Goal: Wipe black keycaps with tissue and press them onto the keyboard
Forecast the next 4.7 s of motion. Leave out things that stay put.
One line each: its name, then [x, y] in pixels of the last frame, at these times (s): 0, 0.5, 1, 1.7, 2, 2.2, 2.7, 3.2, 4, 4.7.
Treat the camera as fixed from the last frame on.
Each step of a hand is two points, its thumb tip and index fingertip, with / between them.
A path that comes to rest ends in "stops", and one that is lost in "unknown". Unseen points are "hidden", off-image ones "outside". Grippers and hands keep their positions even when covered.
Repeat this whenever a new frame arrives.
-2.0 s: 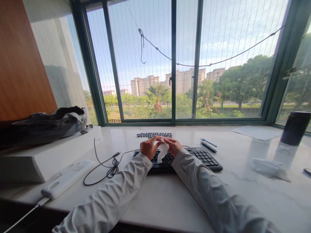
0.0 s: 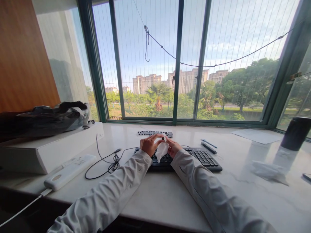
black keycap: [163, 138] [163, 145] [163, 144] [163, 143] [162, 143] [163, 141] [164, 142] [162, 143] [163, 141] hidden

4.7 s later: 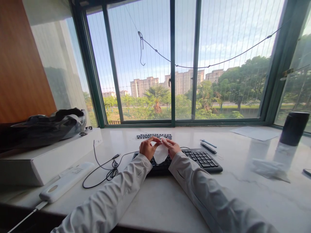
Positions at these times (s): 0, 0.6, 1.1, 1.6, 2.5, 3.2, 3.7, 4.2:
white tissue: [161, 153] [165, 155] [163, 154] [161, 154] [164, 156] [168, 152] [163, 154] [165, 154]

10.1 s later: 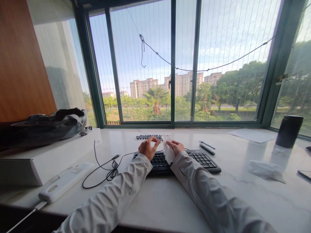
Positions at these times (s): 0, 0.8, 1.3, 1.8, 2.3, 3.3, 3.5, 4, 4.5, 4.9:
white tissue: [169, 152] [169, 157] [168, 159] [162, 168] [160, 169] hidden hidden hidden hidden hidden
black keycap: [159, 141] [163, 142] [160, 141] [151, 155] [148, 160] stops
left hand: [160, 140]/[157, 141] [162, 141]/[163, 140] [161, 143]/[160, 141] [152, 156]/[151, 155] [148, 161]/[147, 159] [148, 162]/[149, 158] [147, 164]/[148, 158] stops
right hand: [166, 142]/[168, 141] [163, 142]/[162, 141] [160, 143]/[161, 141] [151, 158]/[153, 154] [149, 161]/[149, 160] [149, 161]/[150, 160] [150, 162]/[150, 163] [150, 164]/[153, 165] stops

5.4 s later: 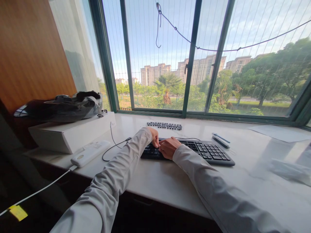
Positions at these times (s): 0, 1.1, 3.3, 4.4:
right hand: [160, 149]/[163, 149] [161, 149]/[163, 151] [179, 140]/[173, 129] [181, 128]/[176, 130]

